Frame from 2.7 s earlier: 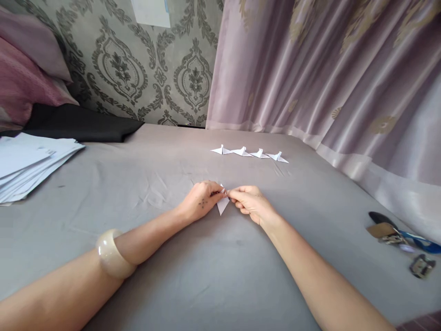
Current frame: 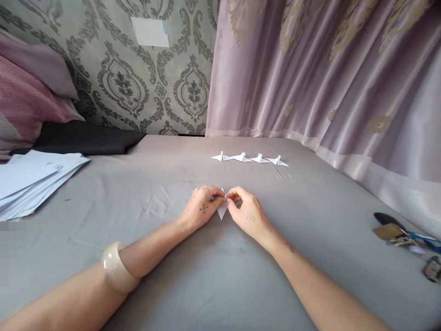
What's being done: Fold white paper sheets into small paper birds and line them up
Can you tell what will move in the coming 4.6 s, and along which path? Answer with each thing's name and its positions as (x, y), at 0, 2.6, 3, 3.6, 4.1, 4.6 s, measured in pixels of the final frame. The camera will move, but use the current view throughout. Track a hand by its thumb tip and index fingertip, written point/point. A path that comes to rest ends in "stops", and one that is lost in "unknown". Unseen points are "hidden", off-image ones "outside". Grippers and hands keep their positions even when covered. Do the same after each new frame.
small white paper bird: (223, 207) (225, 209) (224, 208) (227, 202) (231, 206) (233, 203)
left hand: (224, 198)/(226, 201) (228, 199)/(232, 204) (228, 199)/(231, 205) (222, 195)/(231, 193) (215, 208)/(221, 209) (223, 205)/(219, 204)

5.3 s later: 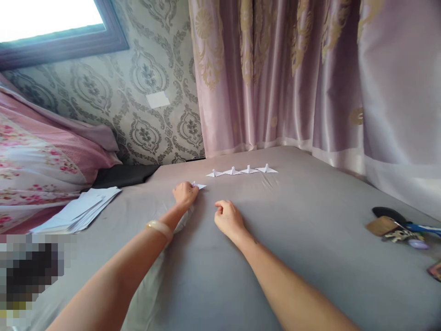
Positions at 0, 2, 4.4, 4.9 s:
small white paper bird: (198, 186) (197, 176) stops

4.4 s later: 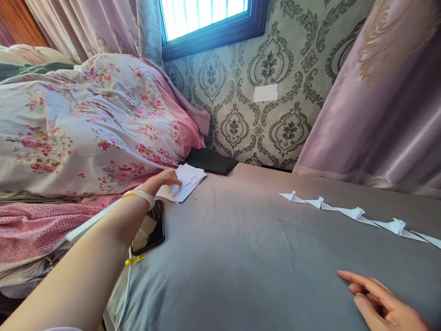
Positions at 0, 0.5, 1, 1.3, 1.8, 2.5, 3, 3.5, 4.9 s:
small white paper sheet: hidden (179, 175) (182, 165) (269, 217) (339, 275) (321, 255) (334, 266) (326, 271) (324, 278)
left hand: (181, 186)/(177, 184) (184, 178)/(182, 175) (185, 166)/(184, 169) (271, 217)/(269, 218) (326, 235)/(336, 260) (306, 234)/(304, 238) (322, 245)/(321, 248) (309, 272)/(320, 278) (301, 262)/(294, 276)

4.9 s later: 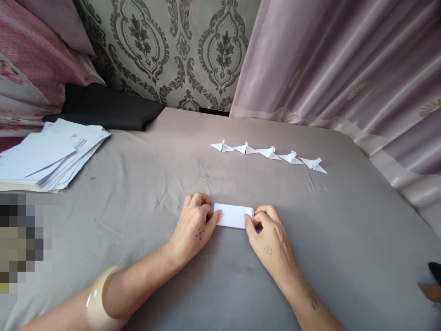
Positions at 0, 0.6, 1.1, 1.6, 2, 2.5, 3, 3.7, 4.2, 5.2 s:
small white paper sheet: (233, 216) (233, 215) (234, 216) (232, 216) (231, 217) (227, 216) (225, 216) (233, 217) (236, 217) (239, 228)
left hand: (217, 211)/(211, 223) (218, 211)/(210, 223) (218, 211)/(210, 223) (217, 209)/(215, 212) (220, 212)/(225, 216) (217, 219)/(223, 214) (210, 220)/(221, 215) (210, 218)/(225, 224) (224, 213)/(231, 213) (258, 216)/(252, 220)
right hand: (248, 216)/(255, 230) (249, 215)/(255, 229) (250, 215)/(255, 229) (249, 216)/(243, 215) (248, 225)/(235, 227) (229, 222)/(238, 219) unknown

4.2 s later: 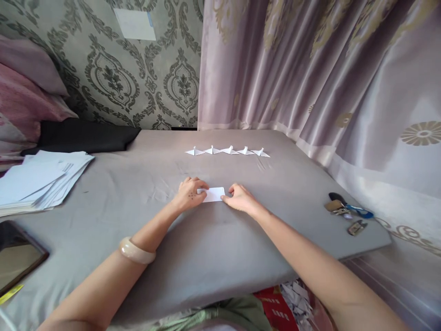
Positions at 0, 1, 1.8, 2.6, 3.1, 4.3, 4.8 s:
left hand: (203, 193)/(208, 193) (223, 184)/(221, 190) (223, 186)/(223, 192) (217, 189)/(215, 189) (214, 197)/(219, 196) (213, 199)/(217, 199) (206, 201)/(208, 201)
right hand: (224, 197)/(229, 193) (224, 185)/(223, 188) (226, 188)/(226, 192) (222, 191)/(219, 194) (220, 191)/(219, 195) (276, 283)/(272, 294) (233, 210)/(230, 215)

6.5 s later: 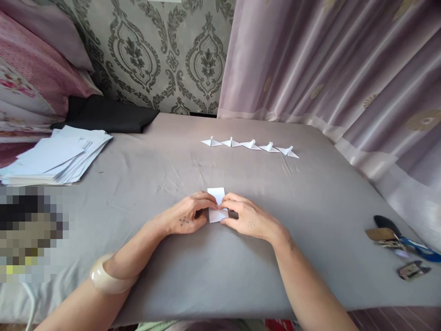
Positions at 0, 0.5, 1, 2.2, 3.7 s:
small white paper sheet: (218, 205) (216, 191) (220, 190) stops
left hand: (199, 215)/(219, 213) (212, 194)/(213, 200) (212, 194)/(217, 195) (214, 191)/(210, 200) (213, 196)/(217, 192)
right hand: (224, 223)/(220, 216) (226, 195)/(224, 191) (233, 198)/(224, 197) (226, 192)/(229, 200) (231, 204)/(215, 198)

